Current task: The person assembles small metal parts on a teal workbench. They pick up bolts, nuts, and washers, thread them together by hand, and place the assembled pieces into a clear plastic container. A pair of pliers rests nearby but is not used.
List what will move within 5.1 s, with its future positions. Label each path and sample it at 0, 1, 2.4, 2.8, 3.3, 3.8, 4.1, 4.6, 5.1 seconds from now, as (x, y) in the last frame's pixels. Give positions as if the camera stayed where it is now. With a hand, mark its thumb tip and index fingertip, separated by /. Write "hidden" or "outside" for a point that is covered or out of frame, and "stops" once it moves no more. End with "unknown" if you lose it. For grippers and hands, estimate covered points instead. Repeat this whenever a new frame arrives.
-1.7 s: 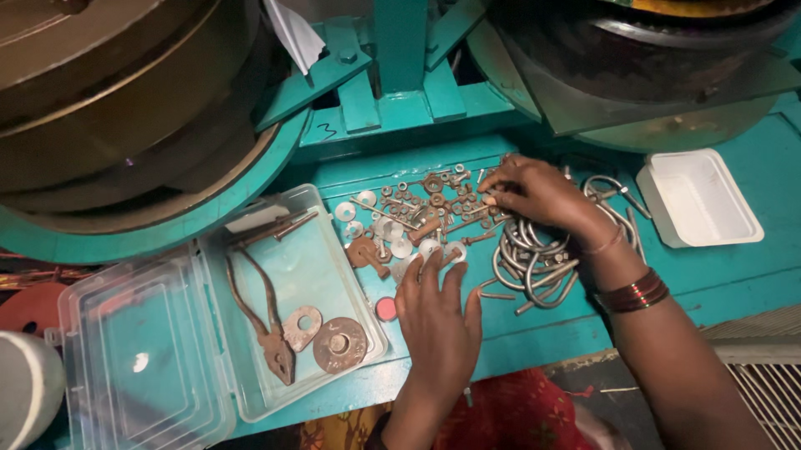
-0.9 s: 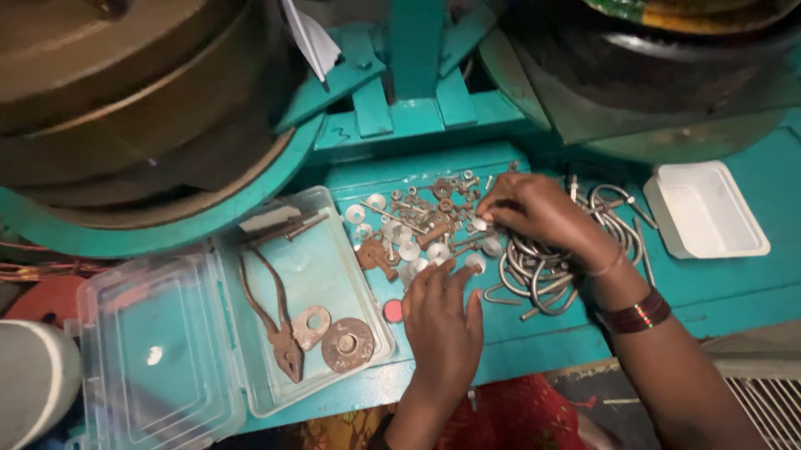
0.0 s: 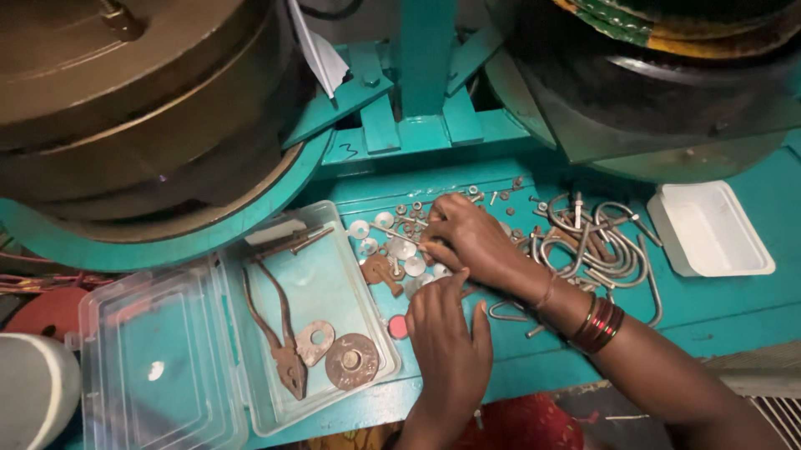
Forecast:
long thin steel bolt: (392, 233) (504, 321) (483, 298) (474, 295) (456, 290) (437, 284) (452, 289) (451, 283) (454, 278)
silver washer: hidden (489, 236) (489, 244) (476, 258) (445, 275) (444, 279) hidden hidden hidden
left hand: (481, 304)/(463, 270) (470, 303)/(474, 290) (484, 311)/(483, 300) (475, 306)/(474, 295) (443, 296)/(431, 260) (432, 299)/(428, 282) (442, 298)/(442, 297) (447, 293)/(448, 294) (455, 295)/(449, 290)
right hand: (426, 250)/(429, 241) (490, 217)/(480, 218) (495, 244)/(481, 234) (484, 258)/(470, 247) (479, 247)/(469, 241) (455, 279)/(439, 259) (454, 277)/(435, 256) (468, 265)/(466, 258) (472, 263)/(467, 255)

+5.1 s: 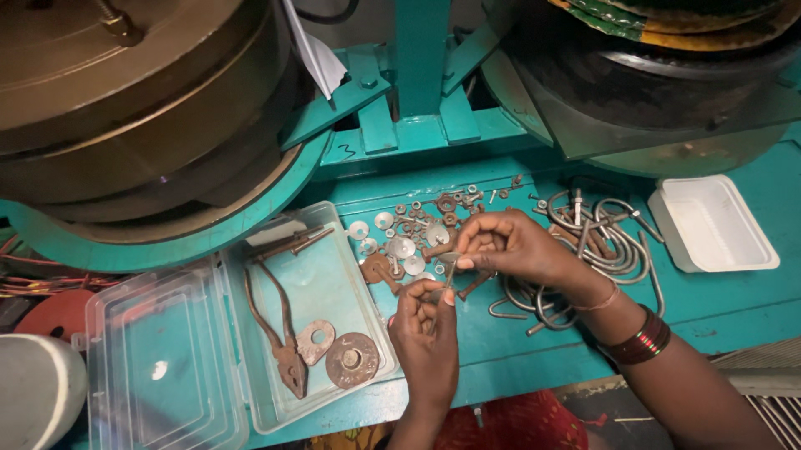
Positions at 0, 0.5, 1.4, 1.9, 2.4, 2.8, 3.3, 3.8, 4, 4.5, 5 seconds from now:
long thin steel bolt: (449, 278) (449, 276) (426, 275) (443, 281) (445, 279) (443, 283) (445, 287) (446, 294) (448, 300) (448, 304) (451, 294)
silver washer: hidden hidden hidden (426, 322) (430, 323) (428, 324) (425, 324) (425, 324) (427, 327) (436, 319) (445, 312)
silver washer: (448, 256) (446, 252) (429, 291) hidden hidden hidden hidden hidden hidden hidden hidden
silver washer: hidden hidden hidden hidden (446, 252) (447, 259) (449, 264) (454, 269) (455, 274) (453, 275) (449, 297)
left hand: (450, 294)/(445, 289) (449, 294)/(444, 290) (434, 301)/(430, 296) (439, 300)/(434, 278) (446, 294)/(434, 277) (443, 295)/(428, 276) (440, 300)/(424, 278) (442, 302)/(432, 283) (445, 303)/(436, 281) (426, 298)/(437, 275) (421, 297)/(431, 272)
right hand: (467, 262)/(462, 254) (465, 257)/(461, 250) (454, 299)/(446, 287) (447, 288)/(446, 277) (461, 255)/(446, 247) (456, 270)/(444, 252) (461, 264)/(455, 259) (469, 268)/(463, 265) (469, 276)/(463, 270) (465, 279)/(463, 269) (463, 281)/(460, 270)

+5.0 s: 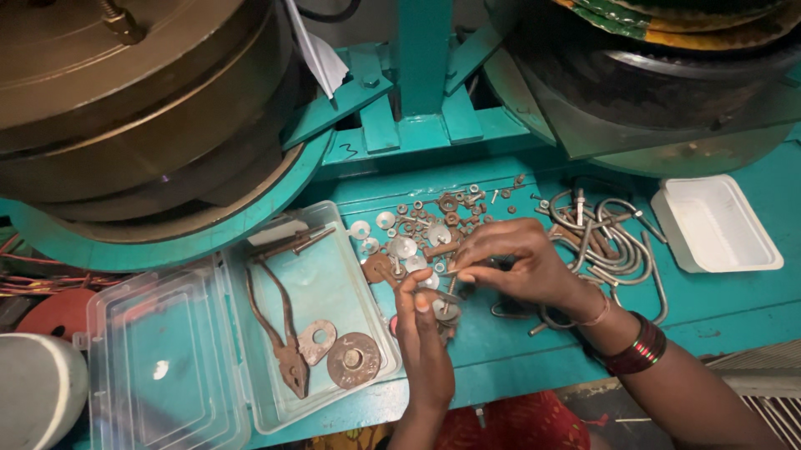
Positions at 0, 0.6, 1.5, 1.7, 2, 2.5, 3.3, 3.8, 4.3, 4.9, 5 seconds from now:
long thin steel bolt: (451, 294) (443, 296) (430, 283) (439, 283) (448, 278) (438, 288) (407, 302) (437, 288) (443, 290) (455, 288) (453, 293)
silver washer: (430, 278) (430, 278) (430, 278) (438, 270) (450, 259) (440, 297) hidden hidden hidden hidden hidden
silver washer: hidden hidden hidden hidden hidden hidden hidden (442, 258) (444, 276) (446, 306) (451, 301)
left hand: (420, 296)/(431, 272) (435, 314)/(443, 280) (432, 298)/(446, 288) (439, 294)/(456, 286) (449, 297)/(467, 288) (424, 302)/(418, 262) (418, 302)/(442, 281) (445, 300)/(443, 270) (447, 302)/(448, 283) (470, 308)/(427, 255) (469, 301)/(451, 267)
right hand: (463, 280)/(459, 269) (456, 258)/(448, 252) (452, 267)/(442, 255) (456, 255)/(447, 243) (460, 257)/(447, 248) (459, 313)/(448, 306) (443, 287)/(440, 274) (455, 257)/(444, 248) (459, 289)/(455, 281) (466, 282)/(462, 266) (467, 286)/(463, 272)

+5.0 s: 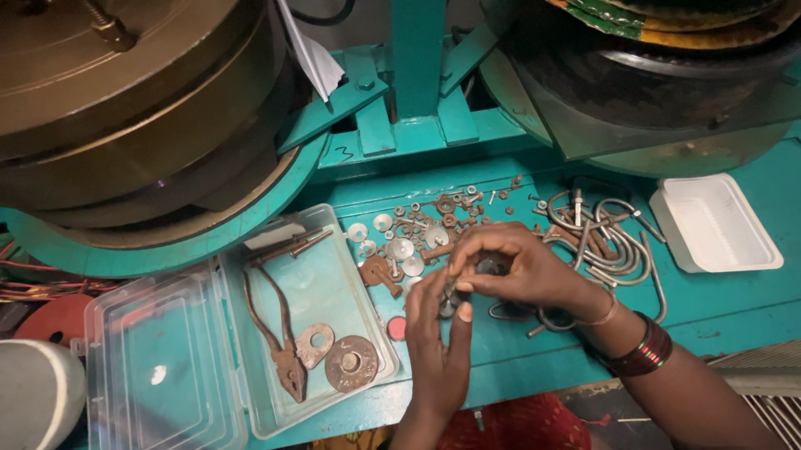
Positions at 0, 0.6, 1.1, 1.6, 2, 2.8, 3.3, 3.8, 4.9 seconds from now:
long thin steel bolt: (449, 296) (449, 286) (408, 300) (413, 296) (430, 287) (457, 283) (455, 270) (447, 282) hidden
silver washer: (413, 266) (413, 266) (433, 284) (438, 291) (453, 262) (470, 255) hidden hidden hidden
silver washer: hidden hidden hidden hidden hidden (470, 236) (454, 248) (448, 263) hidden
left hand: (465, 304)/(447, 270) (454, 307)/(461, 299) (416, 318)/(425, 297) (421, 315)/(427, 293) (431, 302)/(440, 284) (454, 302)/(459, 285) (452, 299)/(452, 282) (436, 298)/(432, 273) (453, 307)/(443, 312)
right hand: (463, 289)/(459, 275) (465, 257)/(451, 244) (441, 290)/(431, 276) (440, 299)/(429, 282) (458, 263)/(451, 258) (480, 231)/(467, 232) (470, 250)/(455, 242) (469, 267)/(448, 255) (472, 258)/(463, 241)

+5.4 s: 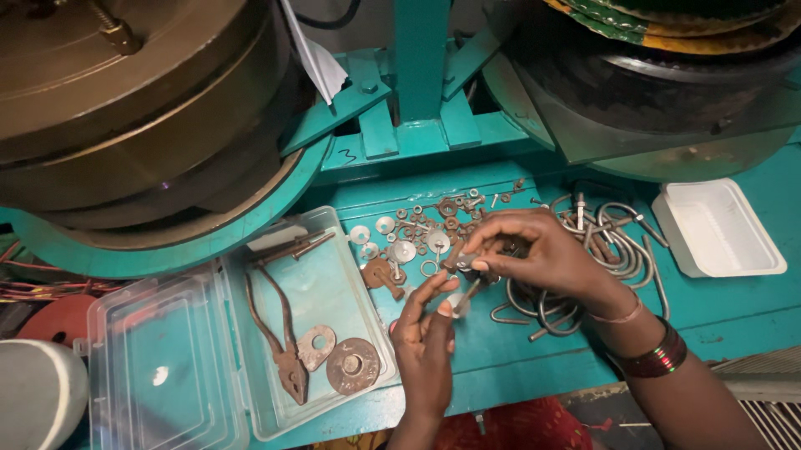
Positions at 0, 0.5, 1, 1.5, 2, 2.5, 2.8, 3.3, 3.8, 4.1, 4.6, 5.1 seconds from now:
long thin steel bolt: (464, 297) (454, 285) (452, 296) (453, 290) (450, 284) (453, 300) (452, 297) (453, 297) (453, 291) (452, 287) (447, 290) (426, 317)
silver washer: hidden hidden hidden hidden hidden hidden hidden hidden (456, 263) (455, 263) (450, 277) (426, 325)
left hand: (447, 306)/(445, 277) (436, 298)/(450, 284) (424, 298)/(443, 290) (429, 300)/(438, 302) (421, 298)/(433, 294) (442, 310)/(446, 298) (444, 311)/(438, 310) (448, 314)/(439, 297) (447, 308)/(438, 299) (452, 307)/(445, 299) (448, 306)/(441, 297) (422, 330)/(421, 293)
right hand: (477, 265)/(467, 253) (473, 265)/(465, 254) (476, 266)/(468, 258) (477, 264)/(471, 256) (471, 305)/(465, 298) (464, 263)/(457, 255) (471, 260)/(468, 246) (474, 263)/(461, 241) (471, 273)/(466, 261) (468, 272)/(461, 259) (469, 301)/(452, 276) (459, 261)/(452, 249)

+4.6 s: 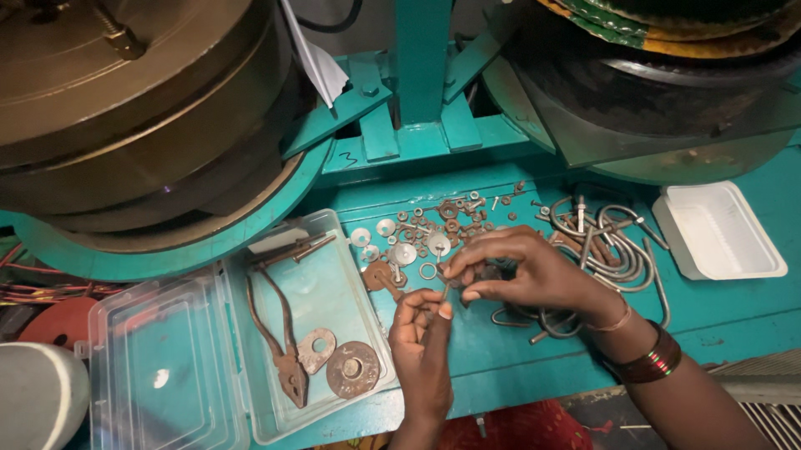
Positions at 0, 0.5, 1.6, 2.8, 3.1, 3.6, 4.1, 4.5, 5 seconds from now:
long thin steel bolt: (446, 291) (425, 318) hidden (445, 284) (452, 286) (442, 276) (454, 281) stops
silver washer: (448, 279) (425, 327) hidden hidden hidden hidden hidden hidden hidden
silver washer: hidden hidden hidden (506, 221) (510, 223) (704, 230) hidden hidden hidden
silver washer: hidden hidden hidden (490, 238) (490, 238) (490, 238) (490, 238) (506, 234) (713, 214)
left hand: (447, 308)/(440, 298) (421, 332)/(419, 295) (435, 321)/(441, 310) (439, 301)/(447, 296) (442, 301)/(451, 293) (439, 300)/(445, 286) (446, 303)/(452, 288) stops
right hand: (468, 303)/(451, 278) (458, 262)/(450, 250) (494, 267)/(492, 256) (509, 212)/(504, 202) (514, 214)/(507, 204) (724, 223)/(717, 214) (494, 249)/(487, 231) (513, 227)/(508, 219) (737, 206)/(726, 209)

